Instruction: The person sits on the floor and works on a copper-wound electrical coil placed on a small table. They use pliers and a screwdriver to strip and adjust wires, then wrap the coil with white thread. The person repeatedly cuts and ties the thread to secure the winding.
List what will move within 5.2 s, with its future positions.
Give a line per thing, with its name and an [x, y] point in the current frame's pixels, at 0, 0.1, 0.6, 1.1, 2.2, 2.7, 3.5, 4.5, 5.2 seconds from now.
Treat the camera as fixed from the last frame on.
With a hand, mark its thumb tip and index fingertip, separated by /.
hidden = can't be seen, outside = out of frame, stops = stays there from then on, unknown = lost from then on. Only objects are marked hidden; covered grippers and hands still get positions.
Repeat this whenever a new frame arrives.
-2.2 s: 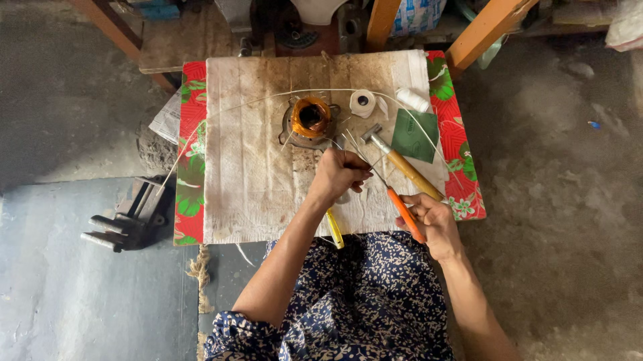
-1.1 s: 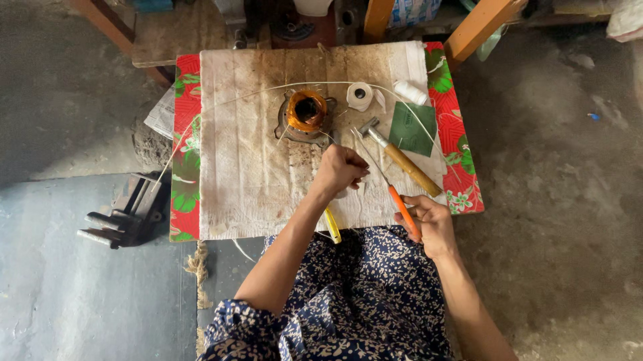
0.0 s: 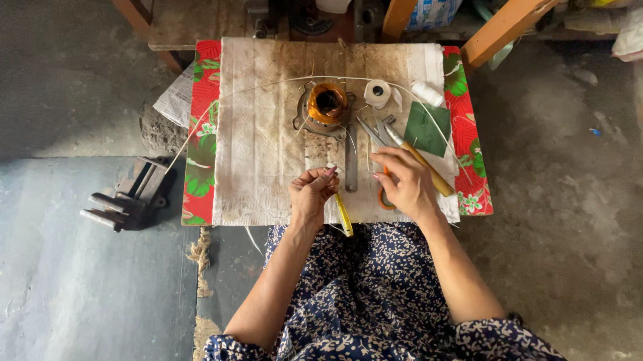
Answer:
left hand: [330, 171]/[329, 172] [329, 169]/[329, 170] [324, 164]/[324, 163] [324, 164]/[324, 162] [332, 157]/[331, 152] [334, 157]/[334, 151] stops
right hand: [376, 176]/[375, 157] [365, 174]/[359, 159] [351, 174]/[349, 167] [361, 181]/[352, 175] [349, 164]/[354, 158] [350, 162]/[355, 158] [355, 159]/[361, 151] stops

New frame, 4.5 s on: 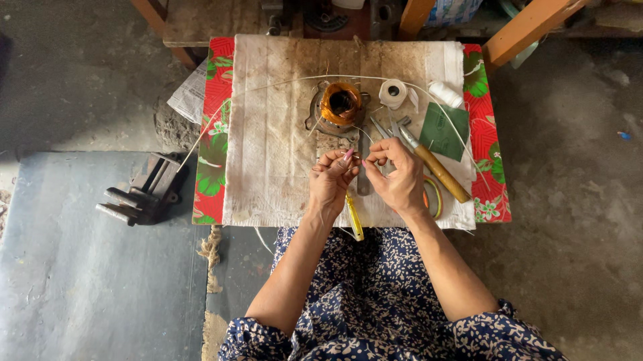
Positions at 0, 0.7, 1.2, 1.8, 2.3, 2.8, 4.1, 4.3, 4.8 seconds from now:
right hand: [366, 162]/[375, 149] [366, 162]/[373, 151] [364, 166]/[371, 155] [364, 166]/[370, 157] [361, 164]/[370, 153] [366, 164]/[368, 160] [371, 162]/[371, 153] [368, 158]/[370, 155] [365, 161]/[368, 159]

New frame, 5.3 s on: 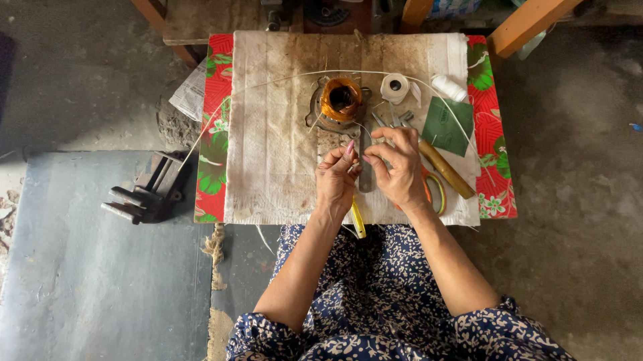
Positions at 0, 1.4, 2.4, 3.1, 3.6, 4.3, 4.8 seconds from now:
left hand: [349, 151]/[349, 150] [348, 152]/[349, 149] [357, 152]/[354, 150] [370, 162]/[368, 160] [352, 153]/[359, 158] [355, 132]/[358, 131] [356, 122]/[355, 125]
right hand: [364, 155]/[368, 153] [365, 156]/[366, 151] [367, 155]/[369, 153] [373, 162]/[376, 159] [372, 168]/[378, 169] stops

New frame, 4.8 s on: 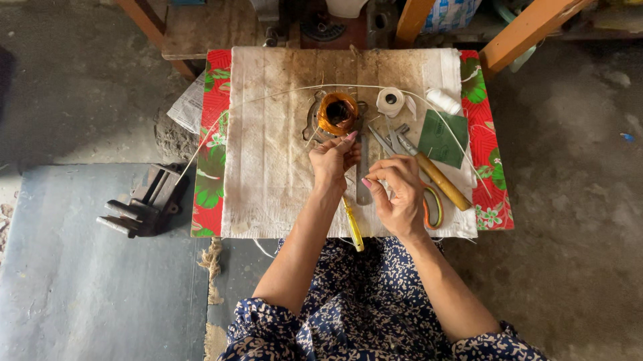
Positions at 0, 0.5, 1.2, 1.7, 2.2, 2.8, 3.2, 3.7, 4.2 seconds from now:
left hand: [352, 136]/[351, 139] [348, 138]/[352, 141] [299, 171]/[291, 141] [298, 168]/[296, 163] [296, 151]/[305, 158] [331, 157]/[337, 151] [335, 159]/[341, 156] [340, 161]/[339, 161] [338, 161]/[334, 162]
right hand: [365, 180]/[371, 180] [362, 183]/[367, 181] [359, 165]/[357, 169] [355, 171]/[354, 171] [360, 181]/[357, 179] [350, 181]/[349, 180] [347, 178]/[347, 177] [342, 173]/[347, 173] [345, 171]/[344, 170]

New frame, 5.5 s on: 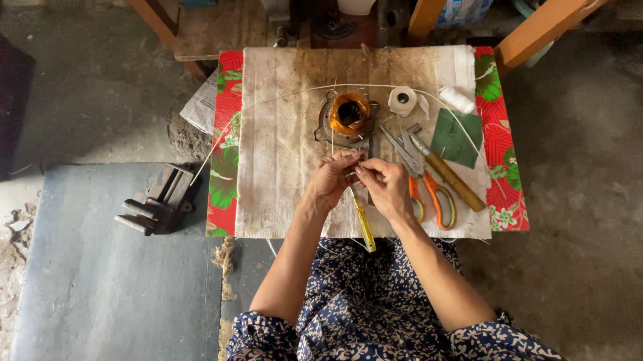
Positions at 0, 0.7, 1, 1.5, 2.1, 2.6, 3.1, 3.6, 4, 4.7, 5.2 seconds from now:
left hand: [354, 155]/[357, 155] [349, 156]/[356, 150] [354, 162]/[359, 159] [354, 158]/[355, 161] [352, 157]/[353, 161] [352, 158]/[356, 157] [355, 159]/[358, 157] [354, 159]/[357, 156] [355, 158]/[358, 157] [350, 168]/[350, 158] [314, 137]/[319, 140]
right hand: [358, 171]/[357, 168] [367, 165]/[364, 165] [367, 164]/[363, 166] [368, 166]/[360, 167] [376, 161]/[363, 157] [363, 167]/[364, 163] [379, 155]/[380, 154] [368, 167]/[365, 161] [366, 163]/[368, 167] [401, 145]/[385, 162] [416, 96]/[403, 99]

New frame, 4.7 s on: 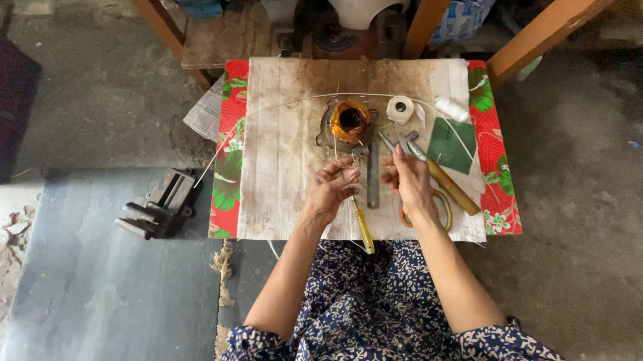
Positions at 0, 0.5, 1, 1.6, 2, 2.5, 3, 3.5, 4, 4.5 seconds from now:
left hand: [351, 172]/[351, 162] [316, 142]/[321, 145] [322, 138]/[323, 143] [319, 113]/[321, 115] [324, 110]/[328, 110] [295, 117]/[298, 113] [325, 187]/[318, 180] [325, 186]/[321, 181] [329, 186]/[327, 183] [343, 182]/[332, 167]
right hand: [400, 151]/[385, 166] [415, 105]/[402, 107] [391, 94]/[381, 109] [420, 124]/[385, 141] [420, 133]/[386, 150] [403, 140]/[400, 139] [359, 137]/[375, 122] [366, 150]/[379, 135] [360, 156]/[373, 141] [378, 154]/[372, 130]

